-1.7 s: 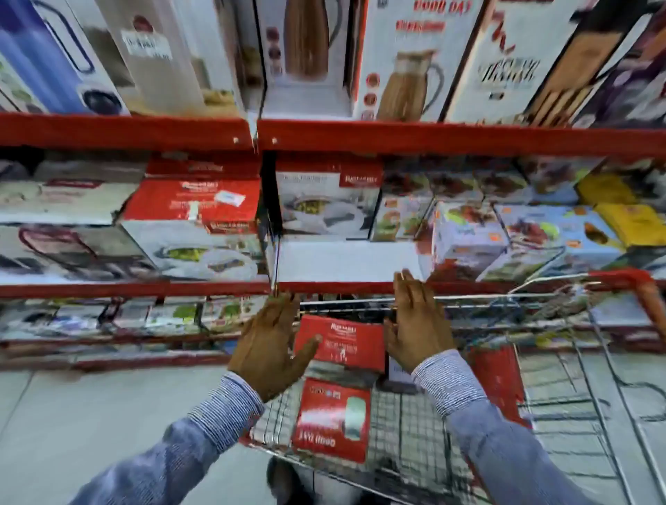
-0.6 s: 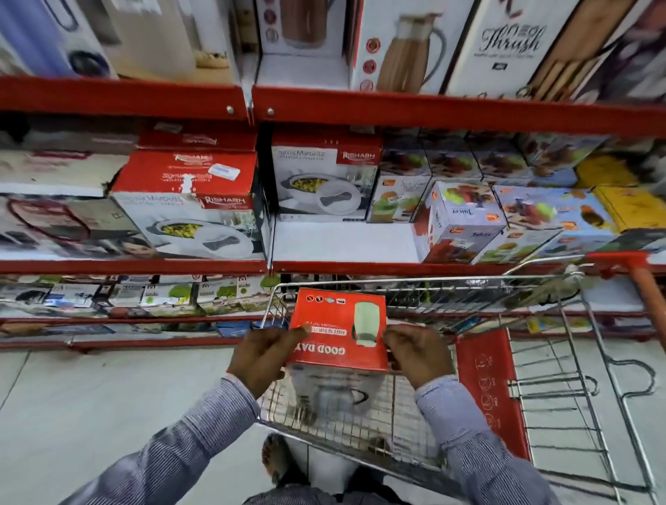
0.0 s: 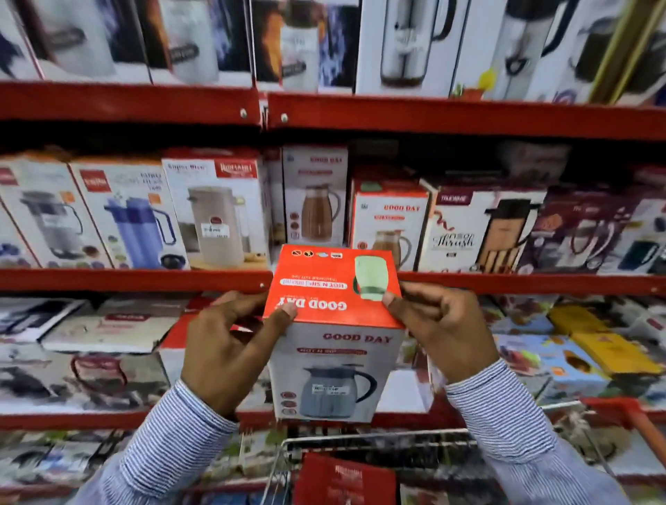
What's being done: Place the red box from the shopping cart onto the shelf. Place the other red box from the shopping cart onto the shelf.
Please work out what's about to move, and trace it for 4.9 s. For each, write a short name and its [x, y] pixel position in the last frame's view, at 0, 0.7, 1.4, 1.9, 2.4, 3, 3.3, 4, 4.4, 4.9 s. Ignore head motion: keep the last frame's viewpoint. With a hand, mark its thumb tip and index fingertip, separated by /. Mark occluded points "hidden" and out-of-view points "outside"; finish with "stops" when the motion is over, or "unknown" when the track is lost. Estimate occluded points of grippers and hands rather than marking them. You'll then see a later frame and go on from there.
red and white Good Day flask box: [333, 333] [307, 200] [302, 189] [313, 208] [313, 214] stops
red Rishabh casserole box: [346, 482] [346, 482] [346, 482] [346, 482] [346, 482] [346, 482] [346, 482] [346, 485] [346, 427] [338, 354]
left hand: [289, 309]/[295, 299] [252, 169]/[264, 176] [262, 184]/[264, 177] [279, 175]/[278, 171] [309, 213]/[280, 166] [327, 397]/[325, 345] [331, 504]/[313, 453] [319, 493]/[309, 488] [297, 425]/[291, 420] [284, 359]/[284, 349]
right hand: [384, 302]/[384, 286] [358, 168]/[357, 143] [349, 182]/[356, 155] [348, 178]/[355, 163] [340, 198]/[349, 160] [381, 378]/[393, 332] [392, 480]/[412, 451] [394, 496]/[395, 495] [409, 427]/[403, 416] [397, 357]/[398, 346]

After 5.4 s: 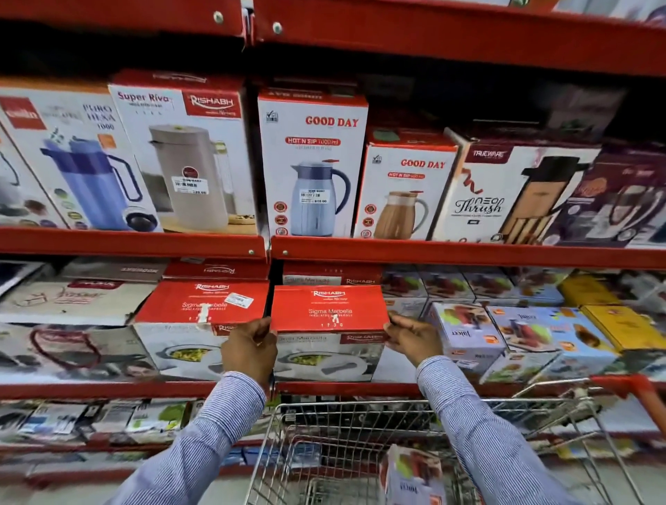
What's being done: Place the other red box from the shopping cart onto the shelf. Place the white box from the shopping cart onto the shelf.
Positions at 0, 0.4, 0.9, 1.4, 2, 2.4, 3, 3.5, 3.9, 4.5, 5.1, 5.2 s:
small white juicer box: [413, 477] [413, 477] [413, 477] [425, 476] [448, 474] [462, 417] [452, 360] [440, 335] stops
left hand: [274, 332]/[270, 317] [304, 336]/[272, 315] [380, 446]/[361, 414] [428, 499]/[405, 493] [417, 485]/[422, 482] [428, 412]/[417, 411] [424, 359]/[415, 342] [404, 352]/[400, 325] [400, 353]/[395, 331] stops
right hand: [386, 328]/[387, 317] [382, 323]/[383, 312] [448, 426]/[444, 413] [443, 483]/[440, 493] [468, 456]/[456, 457] [482, 400]/[476, 395] [466, 351]/[465, 338] [456, 339]/[451, 321] [452, 346]/[447, 329] [446, 340]/[442, 344] [447, 343]/[447, 347] [447, 346]/[444, 341]

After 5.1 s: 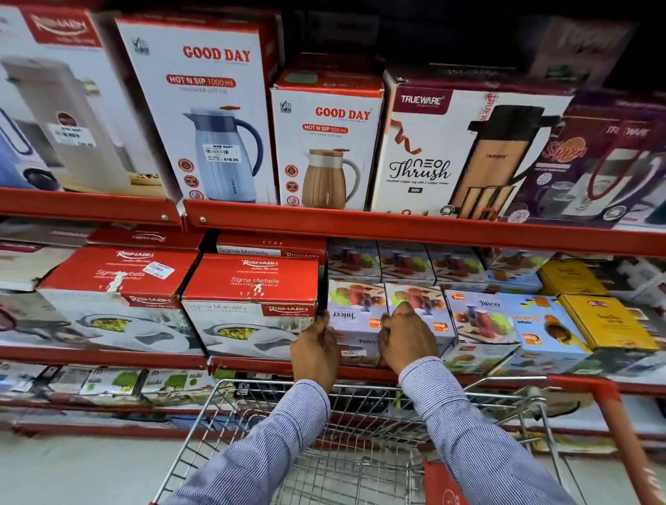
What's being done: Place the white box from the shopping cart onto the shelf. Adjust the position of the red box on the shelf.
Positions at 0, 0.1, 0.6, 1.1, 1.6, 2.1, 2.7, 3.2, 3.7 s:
red Rishabh casserole box: [253, 304] [253, 304] [253, 304] [247, 308] [247, 309] [247, 309] [233, 307] stops
small white juicer box: [356, 319] [355, 319] [314, 324] stops
left hand: [327, 328]/[326, 311] [326, 332]/[326, 314] [214, 337]/[197, 320] [199, 332]/[186, 316] [202, 326]/[194, 310] [203, 329]/[194, 309] [174, 210]/[156, 184] [180, 138]/[129, 79] [178, 132]/[131, 78]
right hand: [384, 329]/[386, 333] [383, 332]/[384, 326] [314, 339]/[336, 308] [296, 331]/[310, 302] [305, 334]/[321, 308] [305, 327]/[319, 306] [259, 195]/[282, 165] [232, 81]/[235, 52] [232, 85]/[238, 51]

